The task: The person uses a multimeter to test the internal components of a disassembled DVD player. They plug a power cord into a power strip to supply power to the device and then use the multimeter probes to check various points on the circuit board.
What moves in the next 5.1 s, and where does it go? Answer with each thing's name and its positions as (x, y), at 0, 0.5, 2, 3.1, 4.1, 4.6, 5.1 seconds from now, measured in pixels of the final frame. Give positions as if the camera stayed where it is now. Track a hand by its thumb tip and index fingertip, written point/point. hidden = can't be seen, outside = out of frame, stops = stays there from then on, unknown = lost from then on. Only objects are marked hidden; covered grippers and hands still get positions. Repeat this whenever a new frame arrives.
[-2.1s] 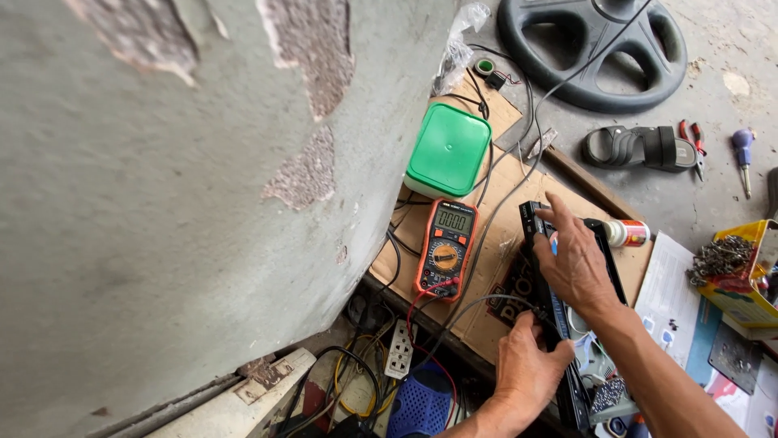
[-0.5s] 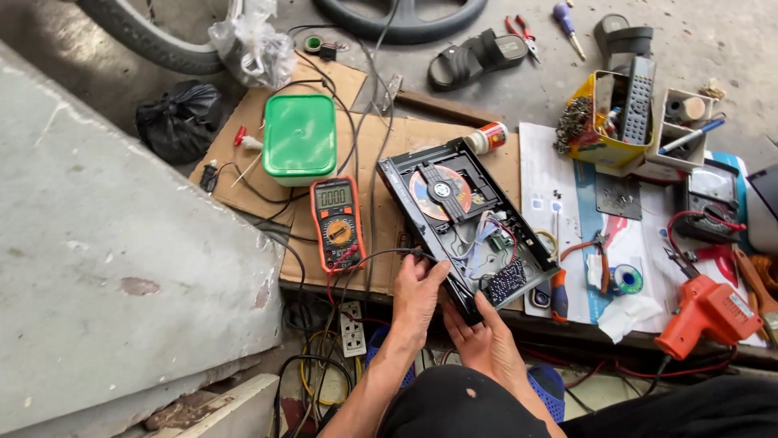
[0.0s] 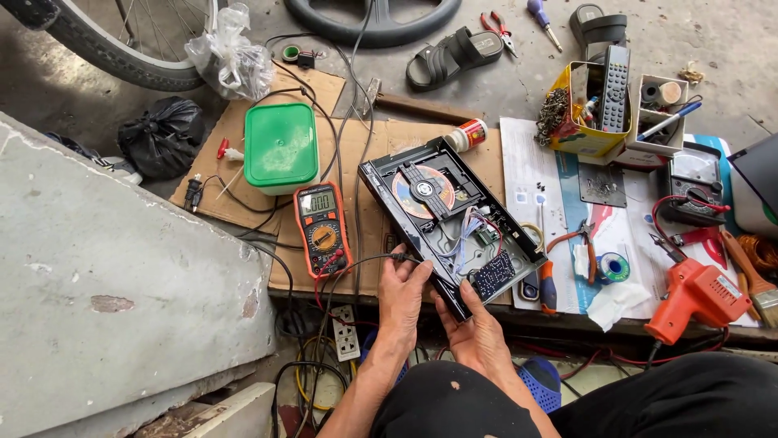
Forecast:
open black DVD player: (452, 224) (454, 225) (460, 227) (467, 216) (468, 212) (467, 216) (466, 219)
black power cord: (357, 263) (365, 300) (378, 315) (378, 300) stops
left hand: (429, 263)/(413, 250) (395, 285)/(398, 281) (430, 313)/(431, 304) (364, 168)/(361, 163) (374, 175)/(370, 170) (376, 173)/(370, 179) (375, 178)/(374, 181)
right hand: (460, 285)/(455, 281) (470, 287)/(469, 280) (479, 283)/(485, 284) (496, 267)/(497, 269) (497, 268)/(499, 269) (502, 272)/(505, 277) (503, 272)/(508, 277)

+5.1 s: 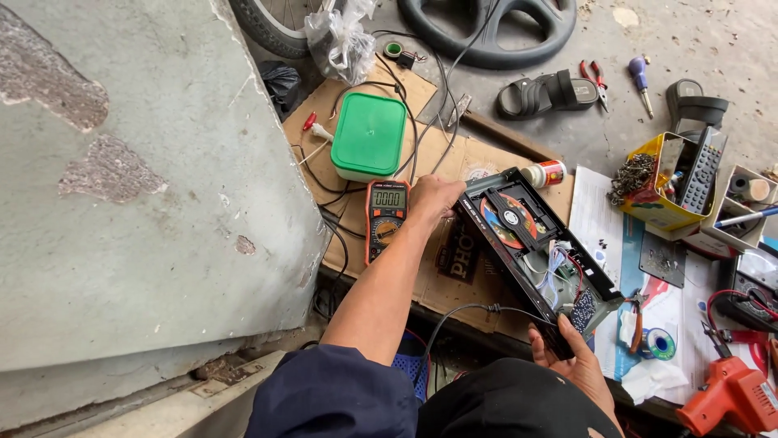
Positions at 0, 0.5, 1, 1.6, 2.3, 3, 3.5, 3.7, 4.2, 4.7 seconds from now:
open black DVD player: (537, 255) (535, 254) (536, 255) (536, 255) (538, 256) (535, 257) (533, 271) (537, 269) stops
black power cord: (446, 316) (446, 316) (446, 316) (446, 316) (446, 316) (446, 316) (446, 316) (414, 330) (410, 315) (415, 296)
left hand: (458, 191)/(453, 194) (457, 191)/(456, 193) (456, 194)/(459, 194) (456, 194)/(459, 194) (457, 194)/(459, 199) (383, 334)/(390, 324) outside outside outside (336, 400)/(338, 393)
right hand: (560, 317)/(559, 323) (559, 317)/(560, 324) (560, 318)/(560, 320) (560, 318)/(560, 324) (560, 319)/(561, 322) (527, 343)/(541, 327) (544, 357)/(541, 333) (546, 354)/(541, 329) (539, 355)/(539, 327) (544, 346)/(538, 330)

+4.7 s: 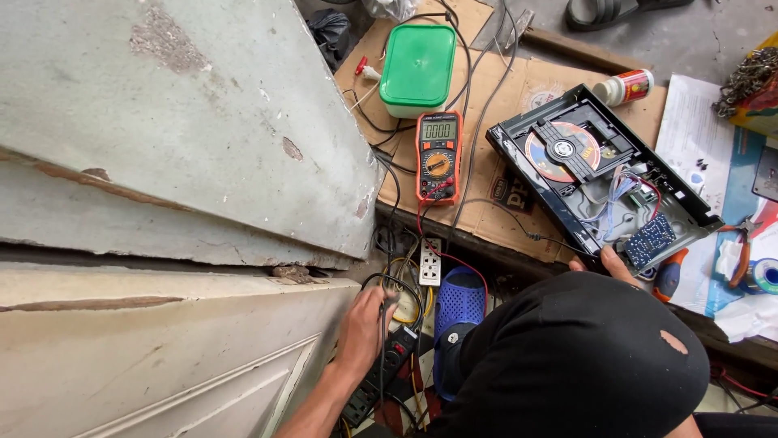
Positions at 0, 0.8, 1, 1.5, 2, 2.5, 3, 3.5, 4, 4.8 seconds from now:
open black DVD player: (603, 180) (607, 173) (607, 173) (606, 172) (607, 172) (605, 173) (609, 175) (624, 169) (630, 163) (634, 167)
black power cord: (456, 202) (465, 174) (464, 174) (462, 175) (462, 176) (468, 175) (468, 173) (531, 165) stops
left hand: (395, 310)/(396, 305) (431, 266)/(433, 260) (419, 270)/(435, 261) (431, 268)/(433, 264) (433, 270)/(434, 267) (433, 272)/(432, 270) (427, 285)/(422, 285) (416, 250)/(410, 259) (490, 124)/(494, 123) (525, 118)/(518, 124)
right hand: (604, 261)/(600, 250) (612, 246)/(604, 248) (611, 245)/(601, 249) (608, 244)/(589, 253) (607, 245)/(590, 255) (614, 248)/(597, 261) (619, 240)/(613, 237) (654, 231)/(647, 233) (657, 231)/(649, 237) (669, 233)/(667, 237)

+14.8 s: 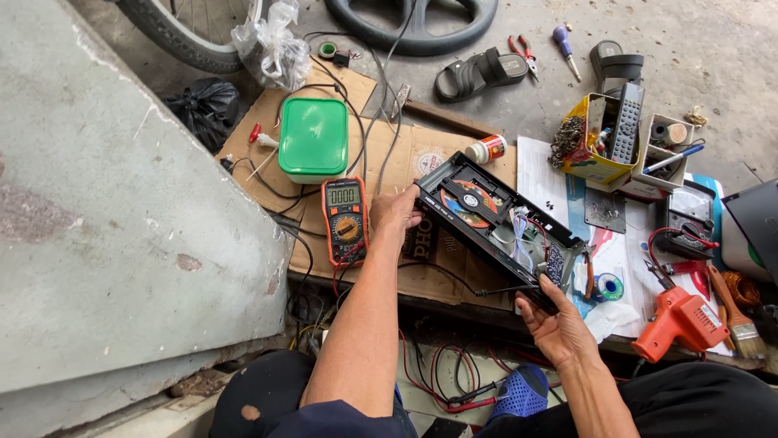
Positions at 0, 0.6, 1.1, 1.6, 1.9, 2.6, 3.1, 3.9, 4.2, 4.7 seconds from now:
black power cord: (422, 263) (422, 263) (422, 263) (479, 270) (495, 279) (482, 281) (449, 278) (419, 285) (414, 285) (409, 290)
left hand: (417, 190)/(413, 200) (421, 195)/(416, 203) (431, 229)/(431, 236) (497, 309)/(490, 296) (498, 306)/(494, 304) (501, 301)/(497, 301) (502, 316)/(501, 317) (496, 324)/(493, 324) stops
right hand: (541, 282)/(541, 278) (543, 280)/(546, 281) (531, 287)/(529, 283) (525, 292)/(520, 295) (526, 295)/(518, 296) (526, 303)/(519, 300) (549, 304)/(521, 294) (523, 302)/(512, 302) (517, 301)/(515, 305) (517, 304)/(515, 303)

